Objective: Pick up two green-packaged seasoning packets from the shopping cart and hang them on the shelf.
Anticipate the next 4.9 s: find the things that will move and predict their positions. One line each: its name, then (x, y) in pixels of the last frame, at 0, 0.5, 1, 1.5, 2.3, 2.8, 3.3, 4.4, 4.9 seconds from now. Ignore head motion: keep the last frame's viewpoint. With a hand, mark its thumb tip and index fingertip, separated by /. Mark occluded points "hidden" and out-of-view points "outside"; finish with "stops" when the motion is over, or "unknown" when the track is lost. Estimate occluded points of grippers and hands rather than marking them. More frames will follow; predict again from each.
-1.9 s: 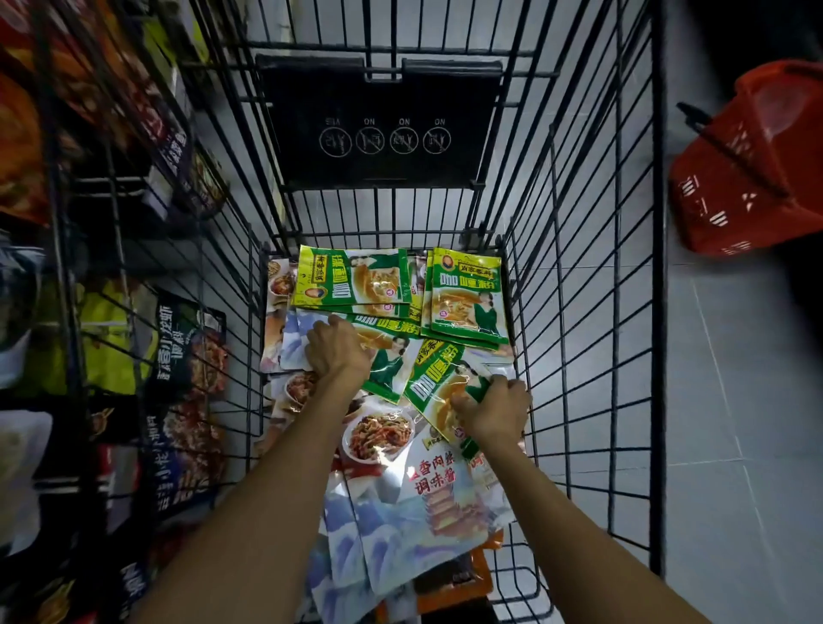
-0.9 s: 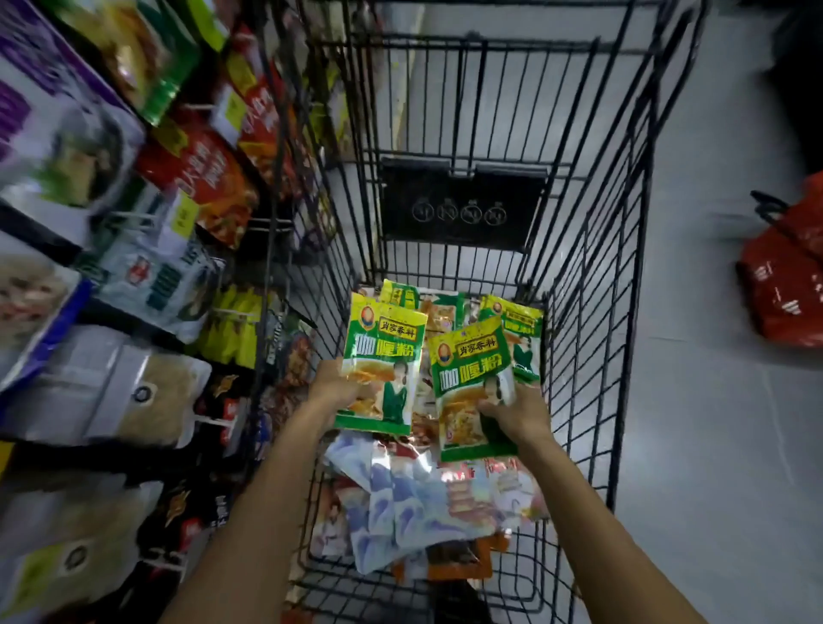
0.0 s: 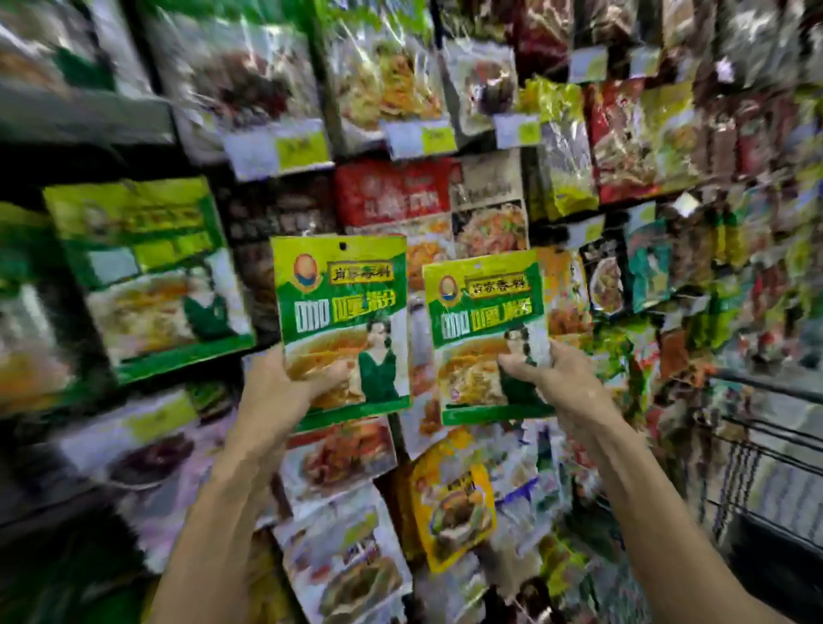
green curry powder packet: (343, 329) outside outside outside (41, 302) (135, 279) (132, 270) (130, 273) (149, 270)
green curry powder packet: (489, 337) (194, 303) (148, 266) (160, 270) (188, 233) hidden hidden hidden hidden
left hand: (351, 364)/(343, 338) outside outside outside (97, 354)/(84, 325) outside outside outside outside
right hand: (493, 354)/(510, 366) (214, 322)/(222, 320) (174, 261)/(174, 281) (175, 262)/(187, 280) (132, 275)/(153, 292) (197, 271)/(192, 281) (182, 260)/(198, 275) (179, 276)/(226, 287) (184, 273)/(226, 281)

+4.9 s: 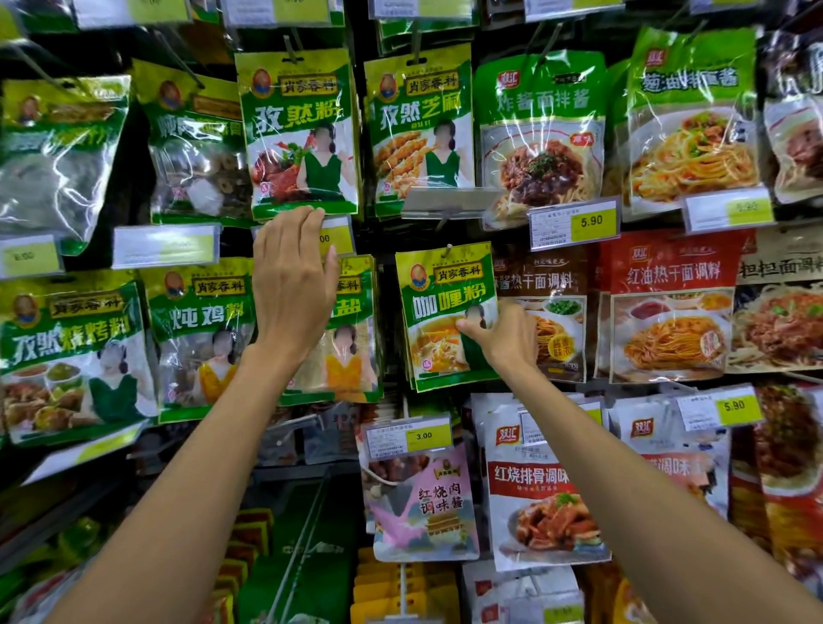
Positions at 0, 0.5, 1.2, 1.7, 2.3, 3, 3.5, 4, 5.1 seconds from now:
green curry powder packet: (450, 315) (477, 317) stops
left hand: (331, 244)/(314, 213) (653, 450)/(653, 456) outside outside outside outside outside outside outside
right hand: (458, 317)/(488, 329) (818, 512)/(795, 521) unknown

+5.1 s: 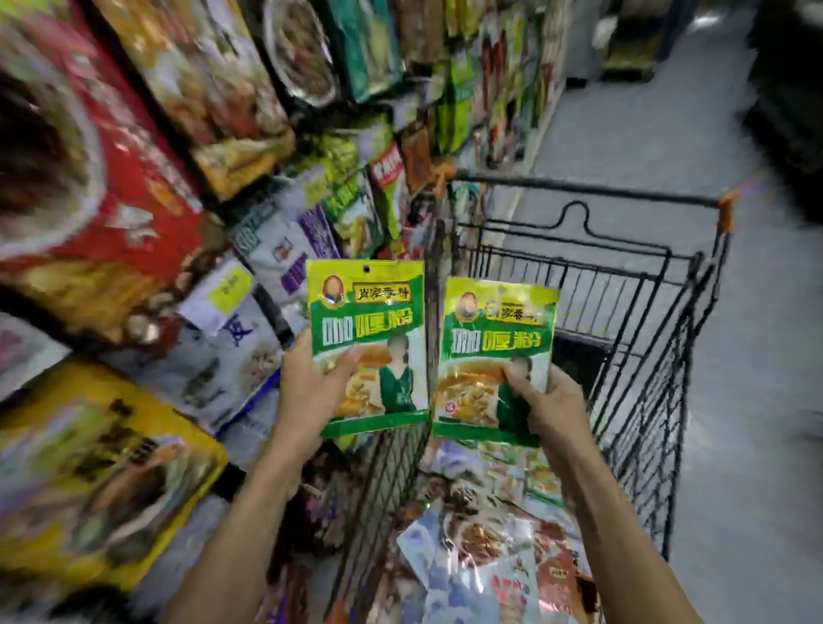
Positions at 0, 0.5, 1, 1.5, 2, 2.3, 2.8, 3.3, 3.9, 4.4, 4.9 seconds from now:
green curry powder packet: (495, 360) outside hidden hidden hidden hidden hidden hidden hidden hidden hidden

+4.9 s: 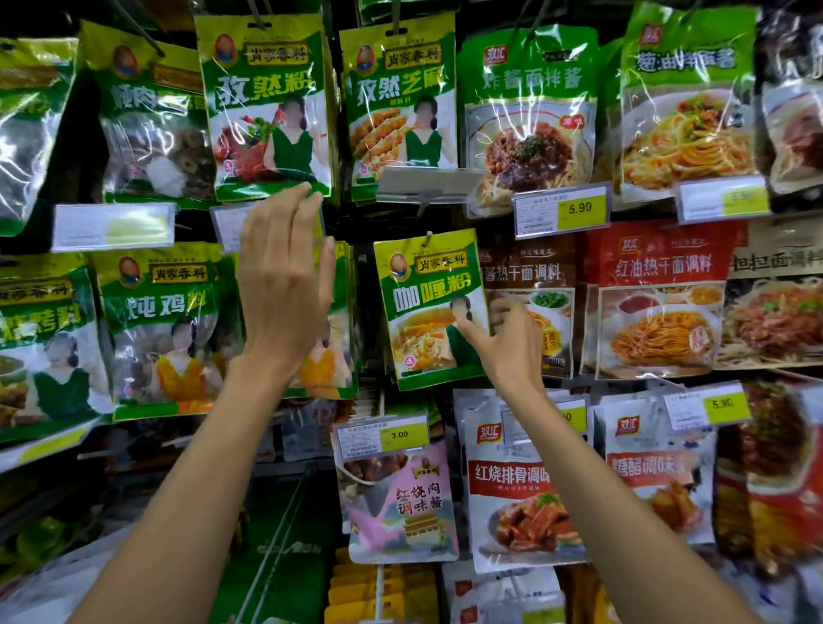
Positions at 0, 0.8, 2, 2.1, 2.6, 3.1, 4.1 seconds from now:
green curry powder packet: hidden outside outside outside outside outside (803, 534)
left hand: (326, 233)/(309, 196) outside outside outside outside outside (718, 492)/(709, 481)
right hand: (459, 315)/(486, 310) outside unknown

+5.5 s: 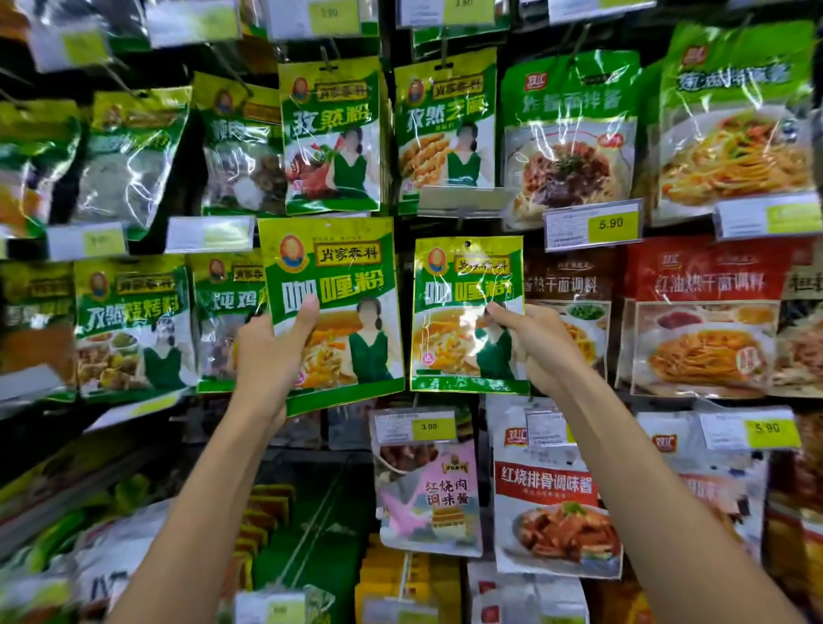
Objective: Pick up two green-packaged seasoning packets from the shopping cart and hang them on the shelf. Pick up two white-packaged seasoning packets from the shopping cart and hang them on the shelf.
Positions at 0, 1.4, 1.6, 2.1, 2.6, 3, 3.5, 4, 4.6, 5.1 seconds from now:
green curry powder packet: (332, 313) (465, 317) (464, 314) (468, 316) (463, 314) (461, 314) (469, 318) stops
left hand: (315, 286)/(292, 314) (359, 223)/(341, 185) (359, 230)/(338, 201) (360, 233)/(342, 207) (359, 233)/(342, 206) (360, 234)/(344, 205) (549, 390)/(551, 386) outside outside outside
right hand: (484, 302)/(481, 324) (485, 307)/(483, 323) (484, 302)/(480, 321) (484, 308)/(486, 319) (476, 305)/(506, 322) (477, 306)/(501, 325) (669, 414)/(652, 419) outside unknown

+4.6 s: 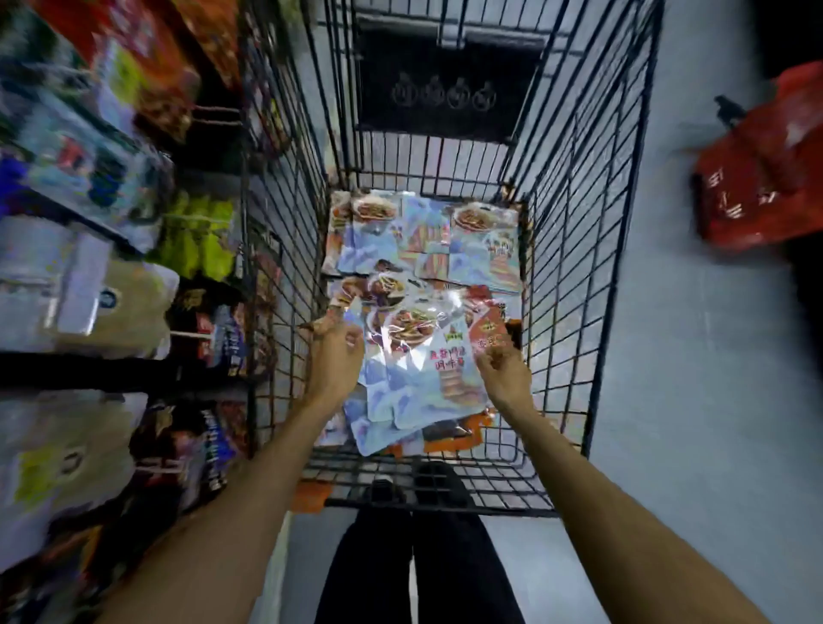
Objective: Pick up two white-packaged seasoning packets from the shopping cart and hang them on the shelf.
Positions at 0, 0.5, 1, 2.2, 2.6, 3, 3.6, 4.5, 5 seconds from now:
white and blue sauce packet: (431, 360) (431, 360) (429, 359) (470, 364) (471, 336) (442, 249) hidden hidden hidden
white and blue sauce packet: (377, 373) (377, 373) (375, 368) (385, 340) (365, 335) (226, 321) hidden hidden hidden
left hand: (356, 336)/(355, 328) (359, 341)/(362, 338) (363, 341)/(359, 336) (391, 336)/(384, 325) (369, 326)/(362, 326) (214, 310)/(210, 322) unknown
right hand: (477, 351)/(481, 363) (431, 371)/(473, 358) (438, 367)/(455, 370) (478, 363)/(482, 366) (480, 338)/(485, 341) (457, 258)/(464, 268) unknown

